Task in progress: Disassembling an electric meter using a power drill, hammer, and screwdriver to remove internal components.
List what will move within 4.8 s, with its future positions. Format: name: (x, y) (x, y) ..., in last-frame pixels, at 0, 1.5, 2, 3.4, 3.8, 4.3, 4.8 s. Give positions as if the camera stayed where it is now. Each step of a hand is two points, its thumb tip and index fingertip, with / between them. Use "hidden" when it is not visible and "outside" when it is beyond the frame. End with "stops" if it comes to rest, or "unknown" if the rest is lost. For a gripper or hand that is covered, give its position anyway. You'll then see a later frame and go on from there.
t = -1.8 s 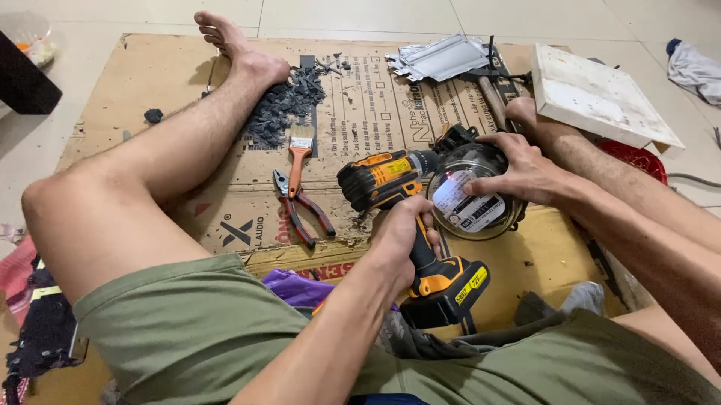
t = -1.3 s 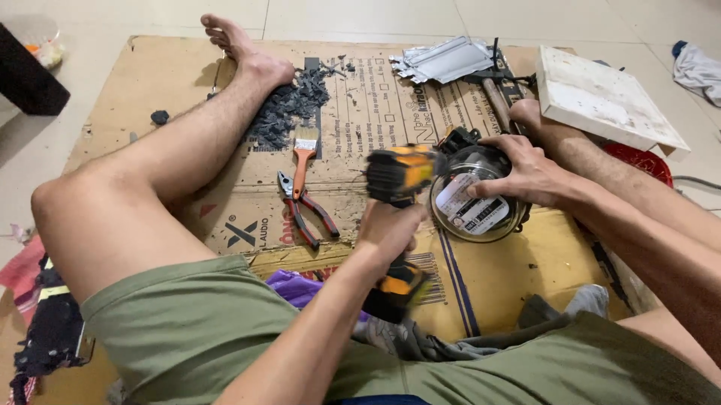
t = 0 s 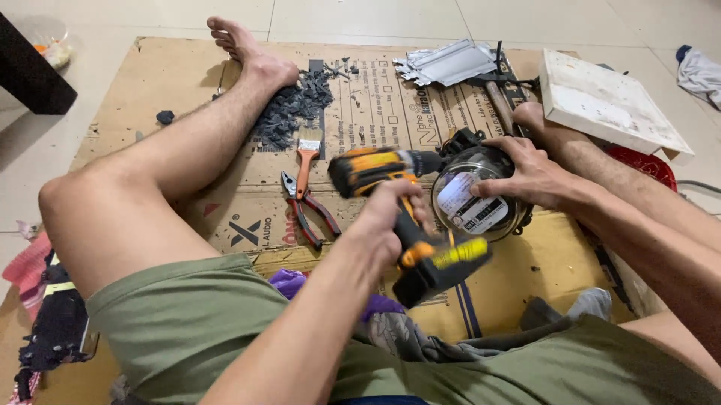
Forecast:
orange and black cordless drill: (403, 214) (307, 204) (307, 204) (258, 198) (283, 197) (267, 202) (267, 202)
round electric meter with clear dome: (478, 194) (484, 202) (489, 201) (462, 183) (462, 183) (462, 183) (466, 189)
wooden-handled hammer: (499, 105) (499, 105) (499, 105) (499, 116) (526, 109) (334, 143) (391, 178)
curved black plastic cover: hidden hidden hidden (476, 129) (476, 129) (476, 129) (459, 136)
left hand: (419, 192)/(412, 196) (423, 186)/(424, 186) (454, 186)/(450, 193) (334, 211)/(326, 191) (384, 199)/(381, 186) (363, 150)/(369, 161) (408, 193)/(411, 200)
right hand: (469, 193)/(481, 145) (505, 249)/(503, 161) (498, 245)/(500, 160) (491, 160)/(498, 165) (534, 110)/(545, 124) (380, 257)/(417, 216) (445, 155)/(484, 134)

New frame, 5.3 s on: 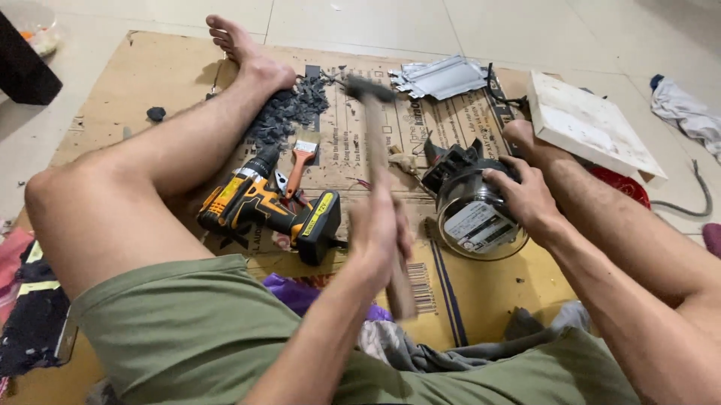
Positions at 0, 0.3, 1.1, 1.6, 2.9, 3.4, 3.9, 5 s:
orange and black cordless drill: (265, 207) (265, 207) (265, 207) (265, 207) (265, 207) (265, 207) (260, 210) (430, 231)
round electric meter with clear dome: (479, 206) (483, 209) (491, 208) (489, 216) (491, 215) (492, 213) (486, 210) (494, 209)
wooden-handled hammer: (382, 186) (423, 238) (379, 184) (382, 220) (375, 228) (367, 194) stops
left hand: (377, 160)/(407, 211) (418, 206)/(434, 247) (384, 176)/(402, 214) (386, 206)/(399, 242) (389, 238)/(374, 248) (330, 196)/(314, 173) (277, 187)/(258, 208) (439, 235)/(431, 254)
right hand: (479, 174)/(496, 161) (484, 175)/(500, 166) (498, 173)/(510, 160) (504, 202)/(521, 173) (506, 187)/(520, 167) (500, 185)/(512, 168) (488, 180)/(502, 164) (487, 167)/(495, 160)

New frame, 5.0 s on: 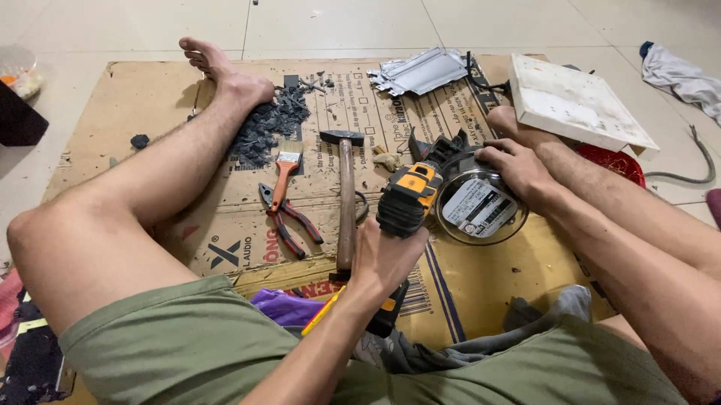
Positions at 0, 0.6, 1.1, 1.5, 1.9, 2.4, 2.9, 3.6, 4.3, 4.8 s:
orange and black cordless drill: (397, 231) (393, 239) (396, 239) (398, 241) (398, 240) (396, 242) (395, 241) (380, 241) (292, 187) (258, 199)
round electric meter with clear dome: (478, 197) (479, 196) (479, 195) (478, 196) (477, 197) (475, 197) (471, 198) (473, 188) (465, 170) (464, 203)
left hand: (418, 231)/(411, 251) (418, 238)/(410, 252) (420, 238)/(414, 258) (425, 239)/(417, 255) (429, 238)/(416, 240) (426, 226)/(420, 248) (433, 231)/(423, 245) (406, 238)/(415, 220) (331, 188)/(284, 183) (361, 222)/(341, 207)
right hand: (467, 155)/(477, 147) (467, 156)/(476, 147) (470, 155)/(479, 147) (466, 160)/(477, 150) (469, 161)/(479, 148) (468, 162)/(475, 146) (466, 164)/(473, 148) (485, 120)/(519, 143) (453, 188)/(483, 116) (451, 221)/(450, 149)

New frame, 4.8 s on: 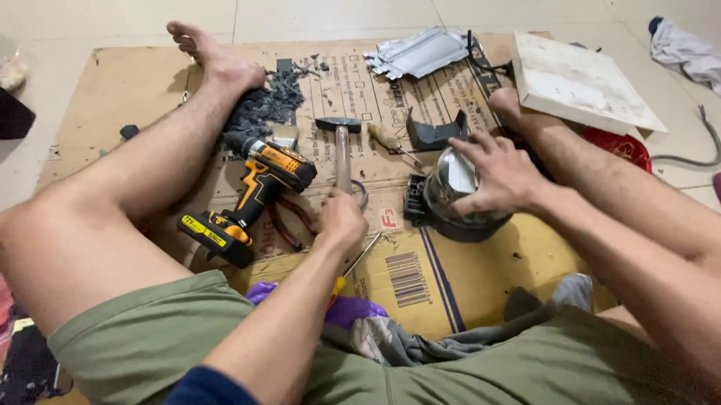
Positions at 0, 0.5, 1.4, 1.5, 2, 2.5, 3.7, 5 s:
wooden-handled hammer: (342, 180) (391, 233) (373, 208) (383, 158) (389, 250) (381, 217) (330, 228) (327, 227)
left hand: (358, 216)/(338, 201) (392, 245)/(392, 266) (391, 221)/(396, 245) (399, 194)/(404, 232) (393, 266)/(391, 263) (387, 229)/(383, 256) (339, 239)/(344, 270) (336, 240)/(342, 270)
right hand: (450, 214)/(448, 139) (450, 211)/(457, 138) (452, 207)/(461, 137) (449, 206)/(461, 138) (458, 210)/(463, 137) stops

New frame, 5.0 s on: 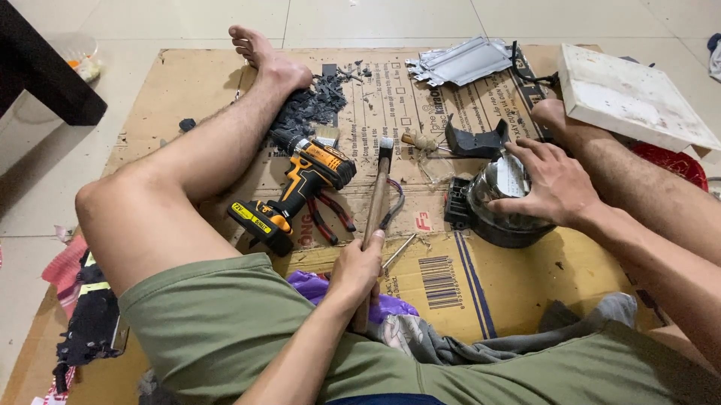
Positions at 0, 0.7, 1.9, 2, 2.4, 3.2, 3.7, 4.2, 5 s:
wooden-handled hammer: (374, 216) (377, 220) (378, 218) (379, 217) (377, 217) (378, 218) (379, 216) (433, 223) (424, 197)
left hand: (376, 232)/(379, 262) (382, 236)/(380, 265) (384, 235)/(381, 266) (386, 235)/(383, 266) (379, 234)/(379, 262) (381, 233)/(382, 265) (382, 225)/(387, 249) (443, 242)/(430, 265) (442, 217)/(433, 242)
right hand: (493, 209)/(510, 142) (484, 206)/(510, 145) (489, 194)/(546, 154) (490, 194)/(546, 153) (488, 197)/(546, 155) (504, 199)/(541, 145) (496, 197)/(534, 141) stops

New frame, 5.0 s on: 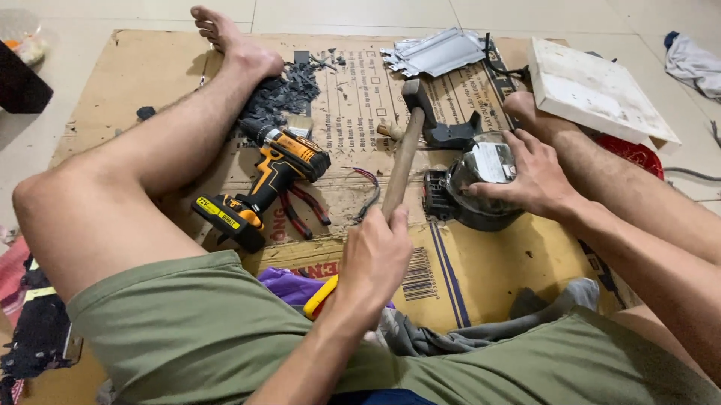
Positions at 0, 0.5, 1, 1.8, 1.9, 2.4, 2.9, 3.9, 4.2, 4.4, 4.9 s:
round electric meter with clear dome: (480, 183) (481, 182) (484, 184) (497, 195) (497, 194) (484, 185) (482, 186) (486, 179) (486, 181) stops
wooden-handled hammer: (395, 191) (400, 218) (354, 230) (350, 232) stops
left hand: (413, 211)/(406, 236) (409, 240)/(399, 265) (353, 235)/(363, 271) (350, 233)/(360, 267) (348, 231)/(360, 267) (348, 234)/(361, 269) (349, 231)/(361, 266) stops
right hand: (469, 191)/(504, 130) (467, 189)/(503, 126) (475, 200)/(516, 128) (479, 231)/(531, 154) (478, 232)/(528, 155) (475, 204)/(513, 133) (475, 194)/(501, 132) (488, 168)/(507, 131) (489, 167)/(509, 132) (486, 176)/(513, 134) (470, 179)/(508, 131)

